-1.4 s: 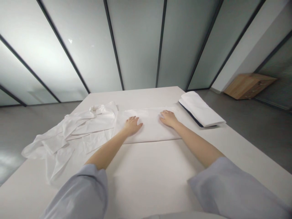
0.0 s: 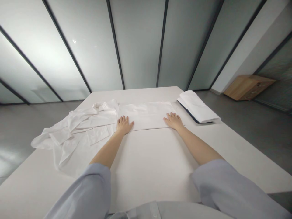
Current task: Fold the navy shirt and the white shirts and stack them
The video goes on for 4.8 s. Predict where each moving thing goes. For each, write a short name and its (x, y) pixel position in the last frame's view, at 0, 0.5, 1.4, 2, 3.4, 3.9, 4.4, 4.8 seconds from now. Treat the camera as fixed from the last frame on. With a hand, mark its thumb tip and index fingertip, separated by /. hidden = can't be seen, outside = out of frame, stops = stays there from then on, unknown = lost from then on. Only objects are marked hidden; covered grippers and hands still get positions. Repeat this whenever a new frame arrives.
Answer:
white shirt: (148, 116) (147, 116) (149, 126) (149, 126) (148, 130) (148, 130) (147, 127) (147, 117)
left hand: (133, 122)/(127, 117) (135, 126)/(129, 121) (149, 134)/(143, 125) (132, 117)/(129, 117) (133, 122)/(133, 114) (134, 123)/(135, 116) (133, 122)/(133, 120) (131, 106)/(131, 104)
right hand: (163, 118)/(166, 114) (165, 116)/(168, 113) (151, 117)/(152, 113) (165, 114)/(165, 114) (162, 120)/(159, 114) (164, 122)/(158, 115) (164, 121)/(160, 119) (165, 104)/(163, 103)

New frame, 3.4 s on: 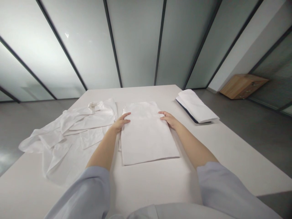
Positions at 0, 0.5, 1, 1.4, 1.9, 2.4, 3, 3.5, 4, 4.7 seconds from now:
white shirt: (146, 131) (147, 131) (145, 128) (145, 117) (143, 106) (142, 115) (142, 114) (144, 115) (144, 115) (143, 120)
left hand: (131, 122)/(131, 114) (131, 123)/(132, 116) (131, 122)/(131, 120) (129, 105)/(129, 104) (130, 120)/(132, 115) (127, 127)/(130, 119) (128, 121)/(127, 119) (126, 124)/(127, 117) (127, 123)/(128, 120) (125, 118)/(124, 122)
right hand: (161, 120)/(158, 114) (163, 122)/(157, 115) (163, 121)/(159, 119) (163, 103)/(162, 103) (164, 116)/(160, 113) (162, 124)/(157, 118) (160, 125)/(157, 118) (160, 124)/(158, 120) (160, 123)/(158, 120) (161, 117)/(162, 120)

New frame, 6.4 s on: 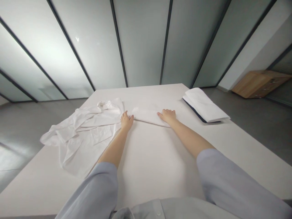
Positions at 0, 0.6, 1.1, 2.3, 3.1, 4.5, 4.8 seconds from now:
white shirt: (151, 116) (157, 118) (158, 120) (168, 118) (204, 95) (207, 102) (207, 102)
left hand: (132, 116)/(128, 111) (132, 116)/(128, 112) (132, 116)/(129, 113) (132, 117)/(131, 115) (132, 118)/(131, 115) (134, 119)/(135, 119) (135, 120)/(135, 119)
right hand: (158, 113)/(163, 113) (162, 118)/(163, 116) (162, 118)/(163, 117) (172, 115)/(171, 114) (210, 89)/(212, 91) (164, 116)/(163, 115) (161, 121)/(159, 119)

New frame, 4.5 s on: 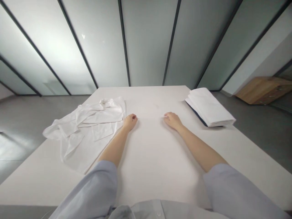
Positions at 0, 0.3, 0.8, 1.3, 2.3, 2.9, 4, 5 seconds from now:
white shirt: (88, 127) (88, 127) (88, 127) (88, 127) (88, 127) (88, 127) (127, 118) (147, 117)
left hand: (136, 118)/(137, 118) (136, 119)/(137, 118) (136, 119)/(137, 118) (136, 119)/(137, 118) (133, 119)/(132, 116) (133, 120)/(128, 117) (151, 125)/(150, 124) (150, 131)/(149, 123)
right hand: (165, 118)/(165, 116) (162, 122)/(161, 120) (163, 122)/(161, 120) (162, 122)/(161, 120) (163, 122)/(161, 120) (163, 122)/(161, 120) (157, 122)/(154, 121) (165, 117)/(164, 114)

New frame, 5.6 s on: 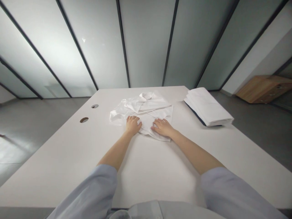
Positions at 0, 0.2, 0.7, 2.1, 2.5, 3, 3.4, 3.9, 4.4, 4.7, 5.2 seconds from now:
left hand: (140, 122)/(140, 120) (140, 123)/(141, 118) (128, 120)/(123, 113) (129, 122)/(129, 118) (120, 122)/(124, 120) (116, 120)/(119, 122) (137, 128)/(137, 121) (134, 127)/(136, 128) (135, 125)/(131, 120) (140, 130)/(131, 120) (138, 132)/(130, 119)
right hand: (152, 127)/(153, 124) (161, 121)/(162, 118) (154, 127)/(155, 121) (160, 122)/(160, 122) (164, 125)/(162, 125) (164, 124)/(164, 128) (165, 125)/(161, 126) (158, 128)/(156, 125) (159, 126)/(160, 120) (157, 130)/(163, 121) (158, 130)/(163, 121)

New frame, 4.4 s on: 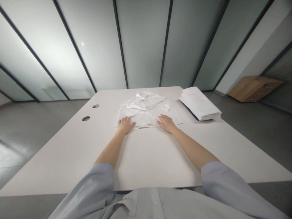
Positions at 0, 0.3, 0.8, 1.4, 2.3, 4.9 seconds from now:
white shirt: (146, 111) (146, 111) (146, 111) (146, 111) (145, 114) (148, 118)
left hand: (134, 123)/(131, 118) (139, 127)/(130, 118) (138, 128)/(129, 118) (138, 128)/(130, 118) (135, 124)/(131, 122) (127, 112)/(122, 108)
right hand: (157, 122)/(157, 117) (155, 126)/(160, 118) (156, 127)/(160, 119) (152, 128)/(150, 121) (161, 121)/(164, 121) (186, 94)/(185, 91)

